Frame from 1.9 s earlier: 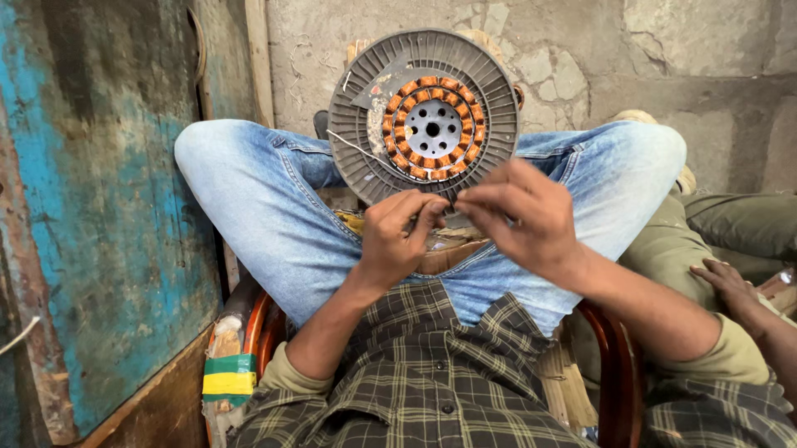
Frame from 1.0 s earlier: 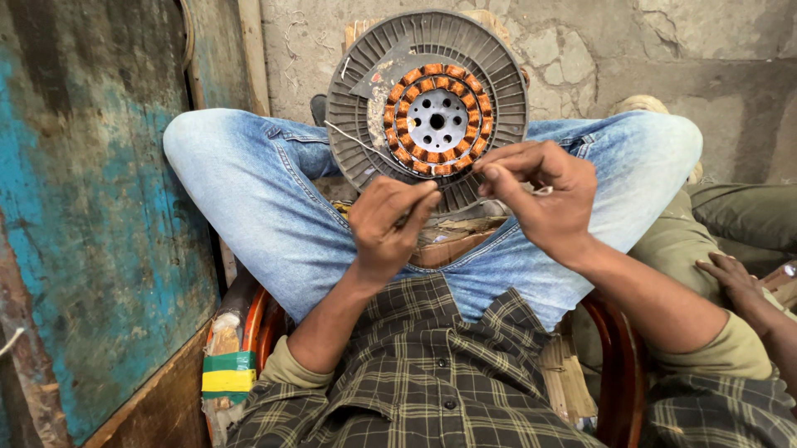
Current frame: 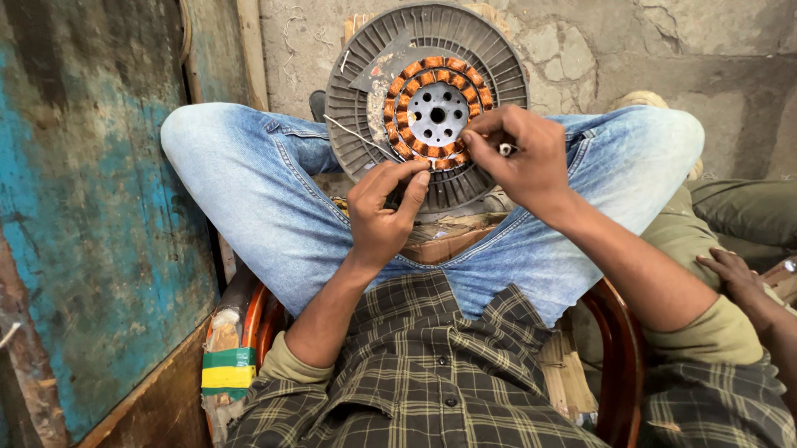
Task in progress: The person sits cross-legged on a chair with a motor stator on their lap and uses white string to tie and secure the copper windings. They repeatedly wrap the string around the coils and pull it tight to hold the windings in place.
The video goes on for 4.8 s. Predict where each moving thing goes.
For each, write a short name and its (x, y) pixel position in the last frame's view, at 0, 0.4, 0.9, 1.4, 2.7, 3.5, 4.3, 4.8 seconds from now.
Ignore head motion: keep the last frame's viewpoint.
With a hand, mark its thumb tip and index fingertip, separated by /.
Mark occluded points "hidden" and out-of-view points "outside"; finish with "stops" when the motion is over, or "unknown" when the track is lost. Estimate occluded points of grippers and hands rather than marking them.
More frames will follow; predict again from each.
white string: (436, 158) (438, 156) (463, 132) (412, 204) (537, 166) (446, 230) (443, 244) (502, 282)
left hand: (425, 175)/(423, 165) (433, 188)/(437, 172) (437, 193)/(435, 183) (443, 233)/(448, 228) (401, 188)/(397, 186) (417, 183)/(410, 179) stops
right hand: (468, 133)/(477, 133) (453, 137)/(456, 130) (455, 143)/(477, 134) (412, 304)/(410, 284) (676, 225)/(681, 172) (507, 368)/(499, 362) (491, 372)/(487, 373) (441, 193)/(447, 181)

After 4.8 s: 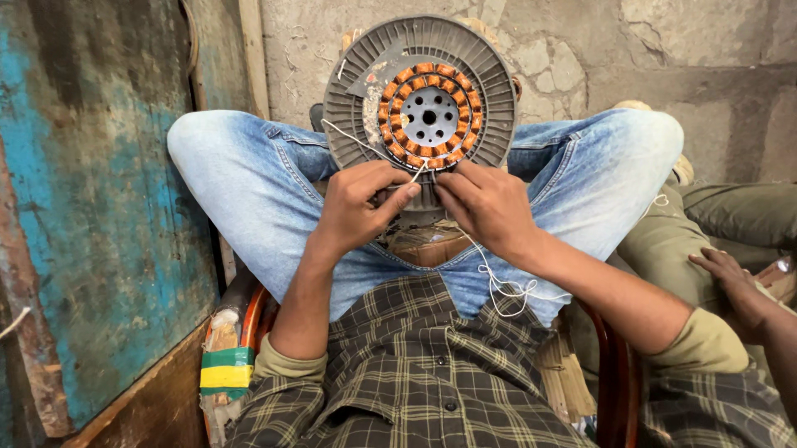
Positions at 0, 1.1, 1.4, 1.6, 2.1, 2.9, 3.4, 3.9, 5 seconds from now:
white string: (498, 284) (453, 274) (493, 301) (492, 304) (490, 305) (487, 306) (462, 280) (486, 308) (477, 310)
right hand: (437, 198)/(443, 186) (500, 408)/(500, 385) (439, 191)/(451, 184) (433, 226)/(431, 218) (438, 204)/(469, 197) (443, 202)/(465, 197) (483, 386)/(490, 373) (434, 245)/(429, 239) (435, 228)/(461, 218)

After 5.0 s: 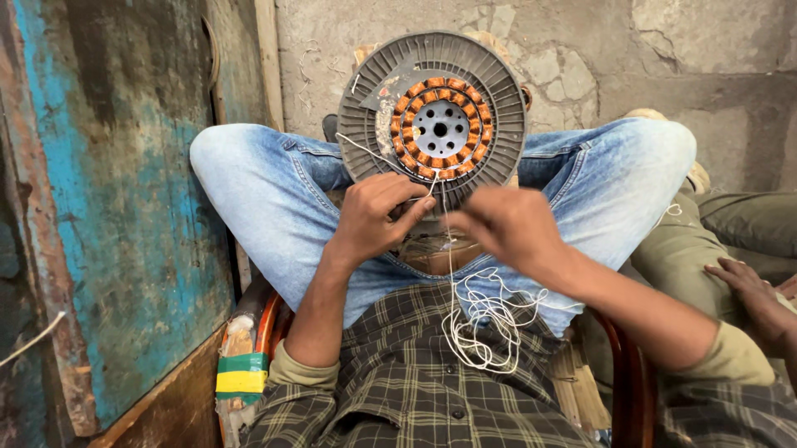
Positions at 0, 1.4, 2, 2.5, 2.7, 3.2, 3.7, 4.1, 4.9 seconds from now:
white string: (488, 319) (471, 329) (483, 340) (483, 323) (484, 346) (481, 320) (477, 323) (477, 326) (449, 316)
right hand: (446, 236)/(471, 226) (475, 377)/(478, 360) (456, 333)/(438, 330) (449, 209)/(450, 199) (460, 350)/(444, 346) (446, 212)/(450, 197) (450, 215)/(475, 215) (437, 299)/(436, 294) (474, 401)/(471, 398)

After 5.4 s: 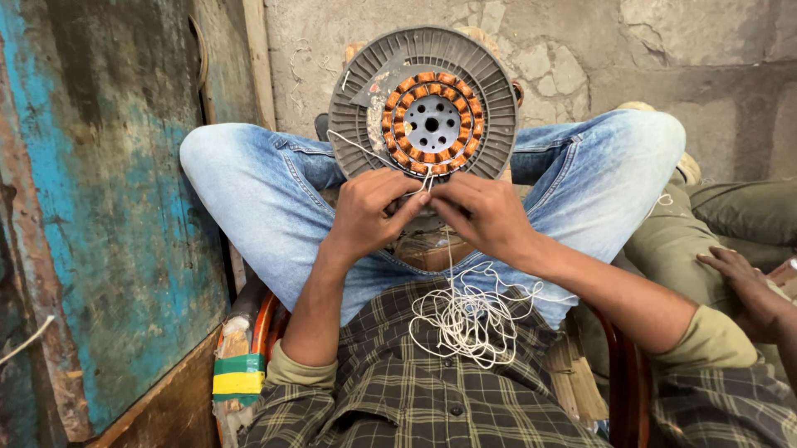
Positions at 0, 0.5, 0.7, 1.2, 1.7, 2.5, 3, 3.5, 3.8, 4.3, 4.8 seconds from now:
left hand: (425, 196)/(416, 192) (426, 198)/(421, 191) (425, 199)/(419, 192) (427, 197)/(422, 193) (425, 200)/(419, 193) (415, 157)/(425, 151) (418, 140)/(419, 126) (430, 180)/(431, 167) (430, 177)/(428, 165) (431, 177)/(424, 161) (437, 174)/(424, 165)
right hand: (436, 207)/(436, 198) (442, 205)/(467, 200) (441, 202)/(446, 193) (442, 292)/(457, 279) (432, 280)/(434, 272) (434, 197)/(434, 177) (446, 189)/(447, 178) (457, 204)/(456, 194) (451, 201)/(450, 191) (443, 164)/(453, 158) (441, 164)/(451, 155)

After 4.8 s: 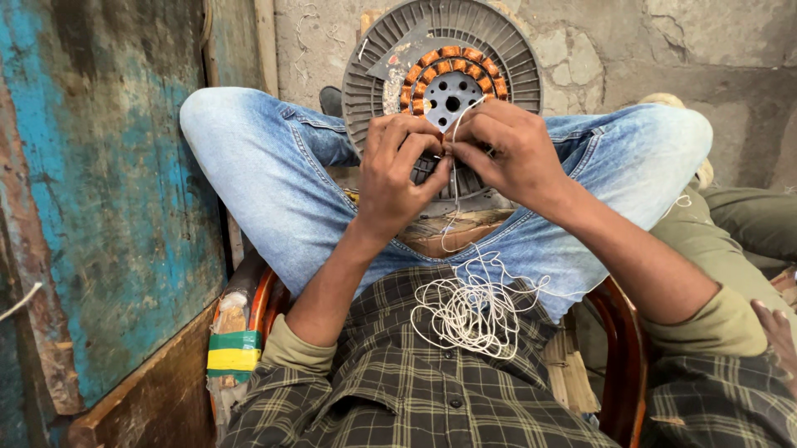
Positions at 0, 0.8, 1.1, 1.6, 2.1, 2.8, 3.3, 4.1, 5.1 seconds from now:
left hand: (447, 159)/(435, 149) (447, 161)/(446, 147) (447, 168)/(446, 147) (439, 163)/(448, 147) (438, 164)/(445, 149) (430, 168)/(440, 158) (432, 168)/(438, 158) (444, 158)/(438, 150) (446, 223)/(444, 208)
right hand: (452, 148)/(464, 140) (454, 140)/(468, 135) (456, 144)/(470, 134) (441, 232)/(446, 220) (460, 173)/(483, 164) (448, 191)/(455, 182) (452, 193)/(449, 181) (445, 197)/(449, 191) (436, 250)/(439, 242)

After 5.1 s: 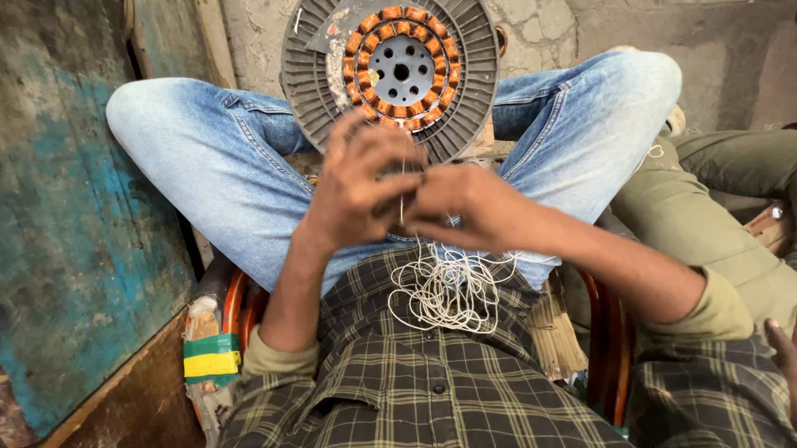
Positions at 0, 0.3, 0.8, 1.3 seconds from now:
left hand: (421, 200)/(416, 185) (399, 250)/(393, 240) (375, 236)/(375, 202) (355, 213)/(367, 217)
right hand: (413, 229)/(416, 221) (452, 270)/(444, 261) (455, 239)/(446, 231) (457, 225)/(449, 218)

